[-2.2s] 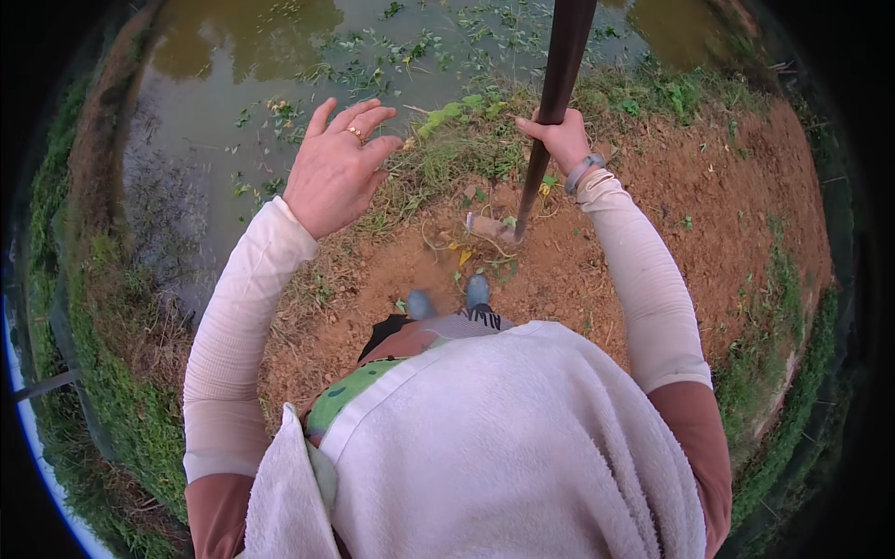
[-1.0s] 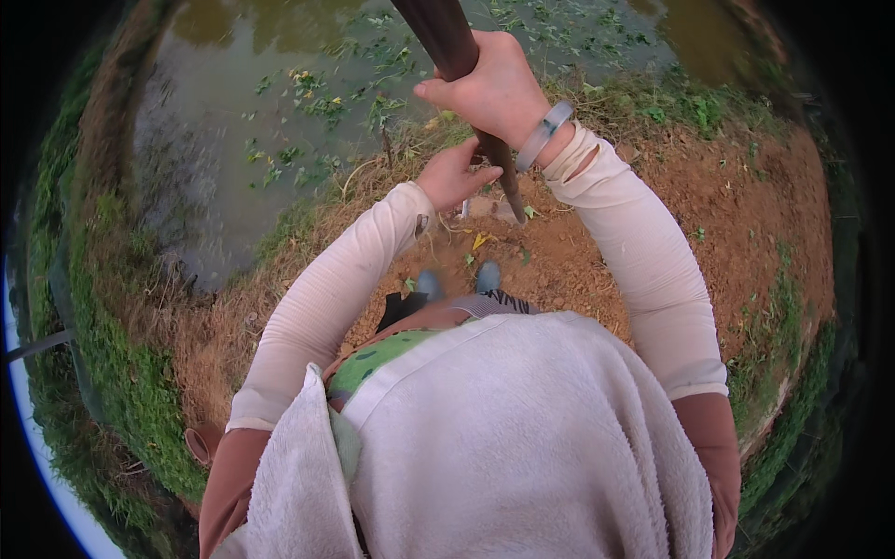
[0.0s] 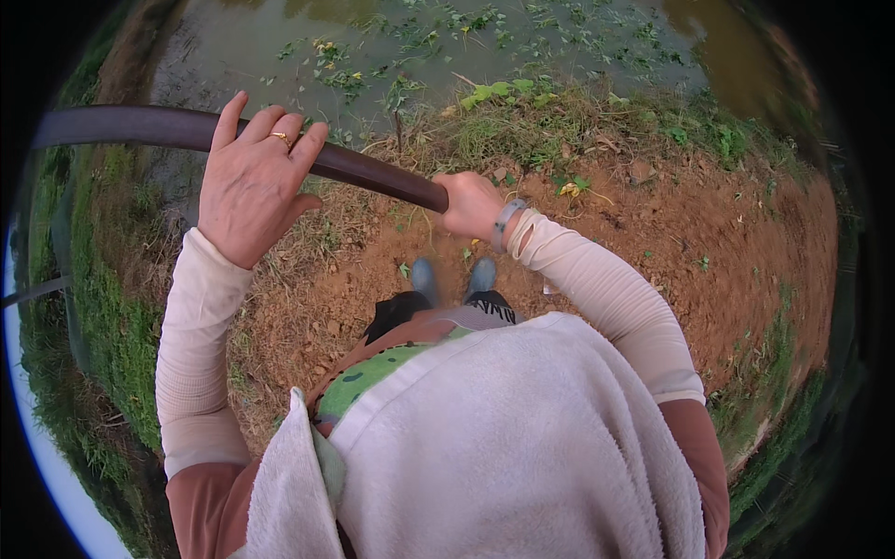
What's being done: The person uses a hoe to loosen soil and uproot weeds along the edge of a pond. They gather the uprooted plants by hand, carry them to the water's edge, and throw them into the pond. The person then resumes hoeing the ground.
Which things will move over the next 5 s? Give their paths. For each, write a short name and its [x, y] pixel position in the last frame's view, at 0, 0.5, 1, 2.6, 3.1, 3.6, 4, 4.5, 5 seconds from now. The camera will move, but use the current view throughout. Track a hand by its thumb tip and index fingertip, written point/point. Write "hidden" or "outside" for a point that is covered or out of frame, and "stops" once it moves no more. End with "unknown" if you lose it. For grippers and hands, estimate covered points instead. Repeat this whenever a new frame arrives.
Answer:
long-handled hoe: [371, 173] [303, 277] [261, 300] [360, 126] [453, 108] [553, 104] [576, 114] [619, 114] [611, 99]
thin yellow-green vine stem: [428, 226] [428, 226] [428, 226] [428, 226] [331, 220] [331, 206] [274, 285] hidden hidden
left hand: [300, 192]/[315, 126] [170, 305]/[169, 300] [147, 336]/[147, 323] [284, 278]/[270, 261] [388, 255]/[366, 259] [368, 242]/[372, 245] [309, 280]/[317, 281] [328, 304]/[324, 302] [324, 307]/[328, 309]
right hand: [445, 208]/[434, 197] [374, 262]/[367, 257] [313, 293]/[314, 283] [305, 5]/outside unknown

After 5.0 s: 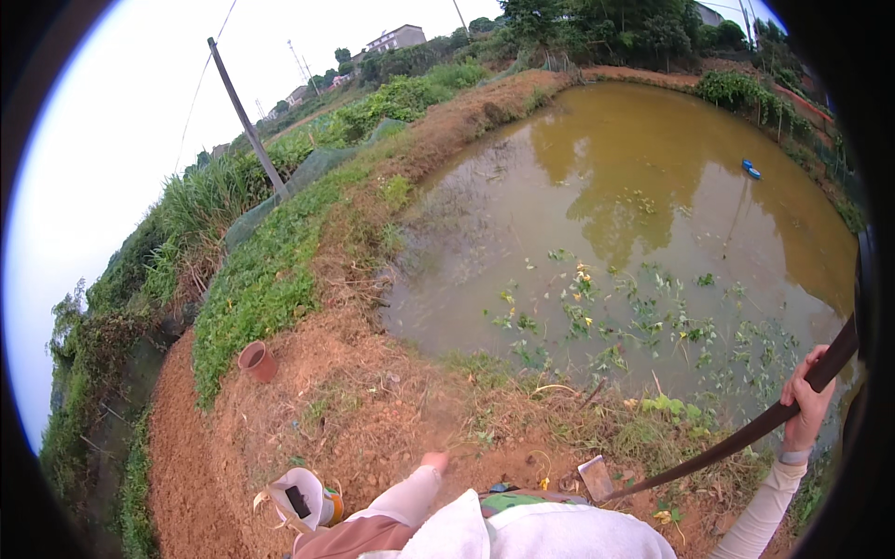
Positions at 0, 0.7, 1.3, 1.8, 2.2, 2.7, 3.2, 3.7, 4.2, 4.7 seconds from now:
long-handled hoe: [730, 444] [732, 425] [717, 421] [715, 434] [708, 445] [704, 451] [734, 429] [680, 343] [635, 444] [626, 502]
left hand: [445, 456]/[445, 459] [419, 476]/[423, 482] [426, 448]/[426, 454] [451, 380]/[447, 380] [433, 476]/[431, 476] [468, 454]/[474, 452] [601, 401]/[620, 341] [716, 319]/[720, 300] [703, 369]/[697, 364] [680, 478]/[720, 458]
right hand: [799, 379]/[812, 356] [788, 350]/[800, 336] [778, 344]/[792, 329] [788, 366]/[802, 352] [796, 380]/[809, 367] [801, 389]/[813, 381] [766, 373]/[780, 377] [653, 355]/[680, 345] [620, 470]/[614, 473] [621, 470]/[619, 472]

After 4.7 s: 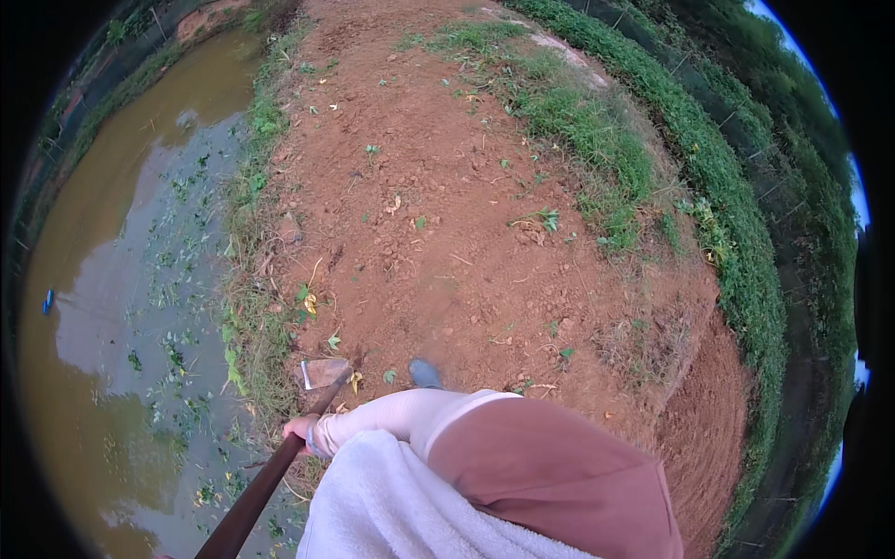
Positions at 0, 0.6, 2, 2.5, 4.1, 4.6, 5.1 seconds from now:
long-handled hoe: [280, 464] [348, 351] [509, 243] [490, 183] [559, 144] [601, 141] [627, 157]
left hand: outside [82, 476]/[68, 450] [435, 83]/[415, 65] [449, 8]/outside [603, 13]/[590, 5] [608, 17]/[604, 14] [626, 76]/[620, 72]
right hand: [282, 433]/[285, 432] [399, 308]/[402, 310] [526, 278]/[528, 279] [528, 254]/[530, 258] [557, 239]/[555, 240] [591, 232]/[589, 236] [639, 240]/[638, 243]

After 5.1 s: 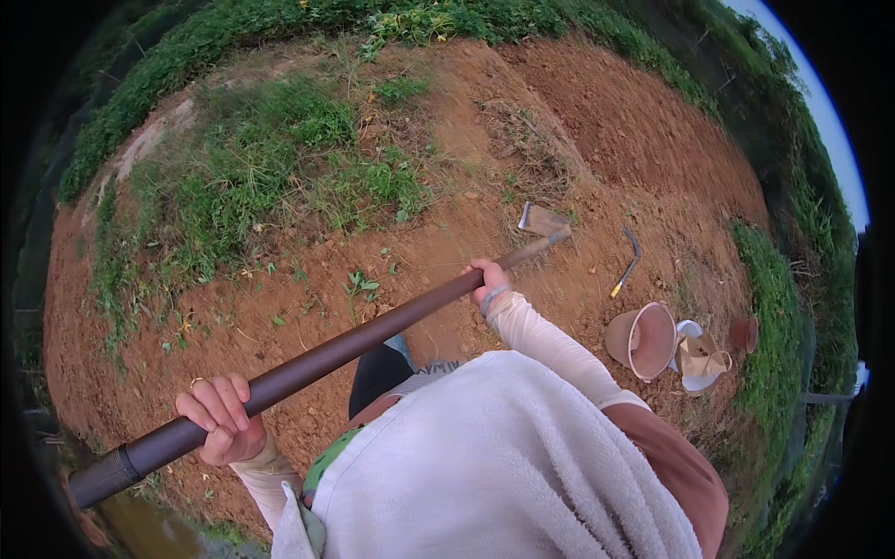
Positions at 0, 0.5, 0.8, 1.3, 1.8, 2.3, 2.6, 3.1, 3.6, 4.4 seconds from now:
long-handled hoe: [375, 331] [362, 289] [372, 253] [435, 185] [457, 137] [488, 48] outside outside outside outside
left hand: [224, 433]/[209, 426] [271, 303]/[252, 292] [272, 234]/[255, 219] [418, 42]/[392, 29] outside outside outside outside outside outside
right hand: [473, 260]/[475, 262] [451, 254]/[453, 256] [453, 236]/[456, 238] [493, 210]/[496, 215] [502, 196]/[503, 199] [508, 90]/[499, 93] [525, 98]/[519, 98] [591, 198]/[586, 200] [599, 171]/[594, 173] [588, 98]/[581, 98]

